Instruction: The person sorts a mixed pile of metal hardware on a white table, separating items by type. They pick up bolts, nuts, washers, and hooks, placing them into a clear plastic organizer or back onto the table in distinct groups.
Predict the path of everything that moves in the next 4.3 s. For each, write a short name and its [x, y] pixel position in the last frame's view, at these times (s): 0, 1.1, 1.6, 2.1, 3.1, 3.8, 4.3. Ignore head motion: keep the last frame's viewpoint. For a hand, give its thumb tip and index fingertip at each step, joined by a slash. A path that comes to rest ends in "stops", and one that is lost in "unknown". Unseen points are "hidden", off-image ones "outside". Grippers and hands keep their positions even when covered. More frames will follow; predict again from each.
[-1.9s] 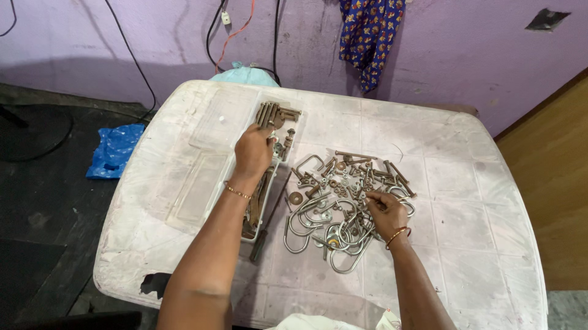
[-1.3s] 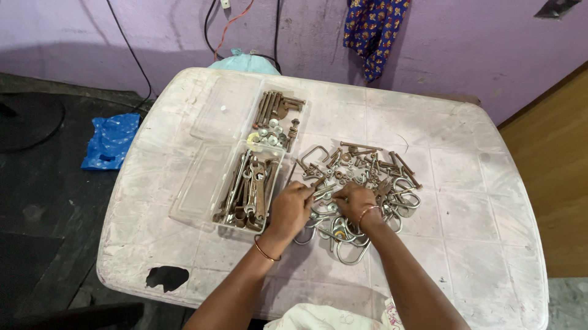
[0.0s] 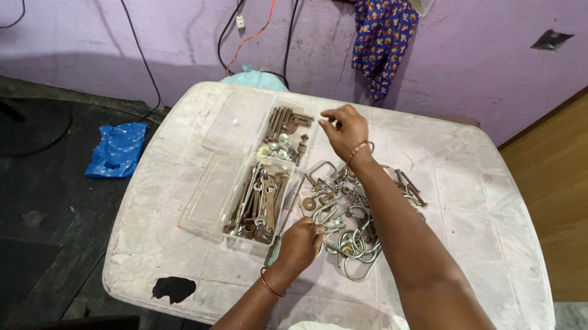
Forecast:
left hand: [323, 235]/[322, 229] [344, 223]/[341, 226] [353, 202]/[350, 197] [310, 153]/[305, 141] [322, 234]/[319, 226] [322, 234]/[321, 228] [325, 215]/[329, 216]
right hand: [321, 121]/[322, 115] [387, 209]/[388, 204] [383, 212]/[383, 206] [378, 214]/[378, 208] [353, 211]/[351, 209] [357, 178]/[356, 173] [382, 222]/[383, 216]

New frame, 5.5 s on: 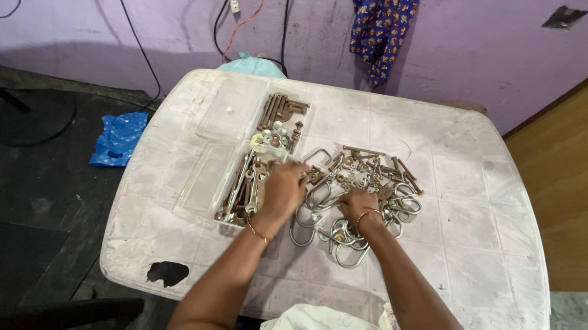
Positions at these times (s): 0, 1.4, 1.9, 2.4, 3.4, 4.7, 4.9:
large rusty washer: [300, 192] [300, 192] [300, 192] [301, 186] [277, 138] stops
left hand: [308, 177]/[308, 171] [318, 219]/[312, 215] [285, 120]/[287, 123] [292, 199]/[296, 197] [298, 217]/[297, 209] [335, 224]/[334, 222] [332, 219]/[335, 215]
right hand: [339, 205]/[342, 202] [341, 181]/[345, 178] [354, 199]/[356, 194] [298, 188]/[298, 182] [311, 123]/[314, 115] [361, 232]/[360, 225] [361, 231]/[361, 225]

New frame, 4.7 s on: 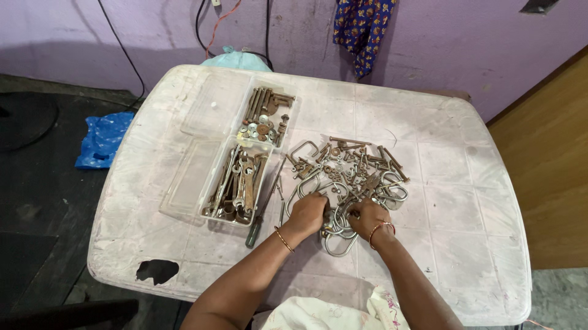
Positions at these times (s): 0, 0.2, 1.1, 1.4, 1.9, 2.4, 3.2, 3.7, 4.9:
shiny silver washer: hidden hidden [326, 218] [326, 218] [326, 218] [326, 218] [326, 218] [326, 218] [304, 217]
left hand: [324, 211]/[323, 210] [321, 207]/[324, 203] [264, 106]/[272, 103] [272, 155]/[272, 152] [280, 186]/[284, 182] [290, 169]/[290, 171] [268, 127]/[272, 127] [296, 202]/[299, 197] [305, 233]/[305, 234]
right hand: [350, 218]/[349, 212] [350, 217]/[350, 211] [351, 212]/[352, 208] [338, 163]/[340, 163] [292, 125]/[293, 117] [354, 195]/[354, 190] [361, 184]/[363, 180] [338, 168]/[340, 167] [290, 126]/[290, 120]

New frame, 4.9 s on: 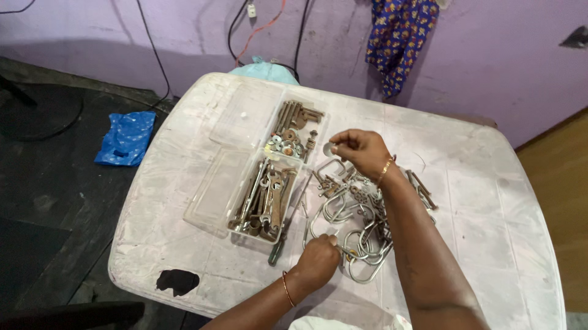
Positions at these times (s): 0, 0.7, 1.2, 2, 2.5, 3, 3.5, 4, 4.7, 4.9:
shiny silver washer: [333, 240] [332, 190] hidden hidden hidden hidden hidden hidden hidden hidden
bunch of steel hooks and bolts: [360, 216] [360, 216] [360, 216] [360, 216] [360, 216] [360, 216] [360, 216] [360, 216] [379, 214] [375, 207]
left hand: [333, 258]/[333, 259] [327, 192]/[327, 189] [311, 154]/[313, 152] [332, 226]/[331, 223] [346, 190]/[347, 192] [346, 183]/[353, 190] [311, 160]/[313, 156] [345, 232]/[344, 230] [353, 251]/[355, 250] [347, 237]/[349, 236]
right hand: [332, 149]/[331, 142] [359, 197]/[359, 194] [374, 208]/[372, 204] [358, 168]/[354, 160] [402, 217]/[402, 210] [396, 222]/[397, 215] [406, 211]/[405, 206] [405, 226]/[404, 220] [370, 265]/[385, 232] [359, 248]/[374, 221]

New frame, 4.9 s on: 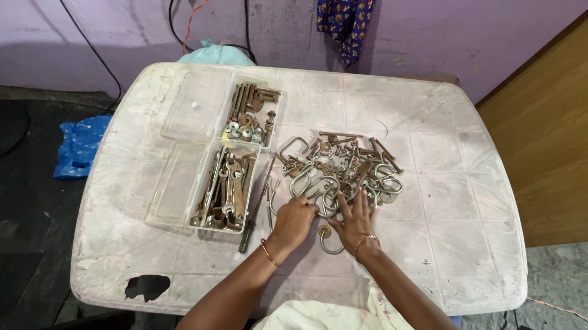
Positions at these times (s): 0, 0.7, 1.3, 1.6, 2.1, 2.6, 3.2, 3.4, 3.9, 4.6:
brass washer: [324, 231] [325, 229] [327, 203] [327, 193] [320, 163] [317, 156] stops
steel S-hook: [333, 243] [339, 241] [336, 219] [334, 211] [318, 171] [315, 168] [316, 167] [315, 166] [319, 164] [314, 165]
bunch of steel hooks and bolts: [340, 178] [329, 161] [338, 156] stops
left hand: [313, 212]/[316, 212] [321, 230]/[326, 228] [323, 200]/[326, 199] [326, 189]/[329, 187] [317, 161]/[319, 158] [313, 154]/[315, 151] [311, 153]/[313, 150] [312, 154]/[314, 148] [317, 158]/[319, 153] [363, 197]/[359, 197]
right hand: [329, 221]/[341, 192] [314, 188]/[321, 152] [354, 216]/[357, 207] [351, 209]/[354, 204] [328, 206]/[331, 201] [322, 211]/[315, 204] [367, 156]/[367, 152] [380, 155]/[380, 152] [369, 178]/[372, 172] [401, 166]/[401, 166]

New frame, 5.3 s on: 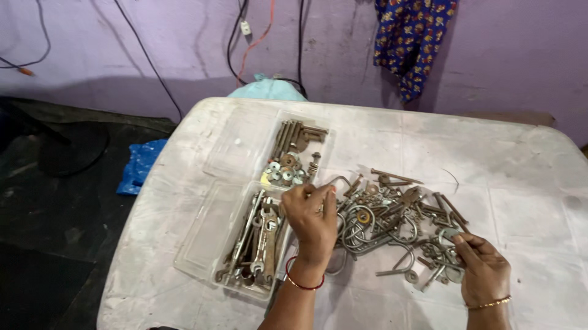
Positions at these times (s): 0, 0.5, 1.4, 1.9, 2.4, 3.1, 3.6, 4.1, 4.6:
steel S-hook: [360, 227] [360, 227] [360, 227] [360, 227] [360, 227] [355, 216] stops
bunch of steel hooks and bolts: [388, 218] [388, 218] [388, 218] [388, 218] [386, 213] [379, 210] [374, 214] stops
left hand: [334, 192]/[331, 186] [295, 190]/[286, 171] [357, 208]/[355, 196] [448, 276]/[442, 274] [423, 245]/[434, 232] [368, 235]/[368, 227] [360, 229]/[360, 220] stops
right hand: [458, 240]/[460, 236] [404, 226]/[407, 219] [460, 225]/[463, 219] [503, 246]/[509, 241] [441, 246]/[446, 233] [409, 222]/[394, 199] [418, 213]/[408, 206] [389, 206]/[388, 204] [332, 157]/[333, 135]

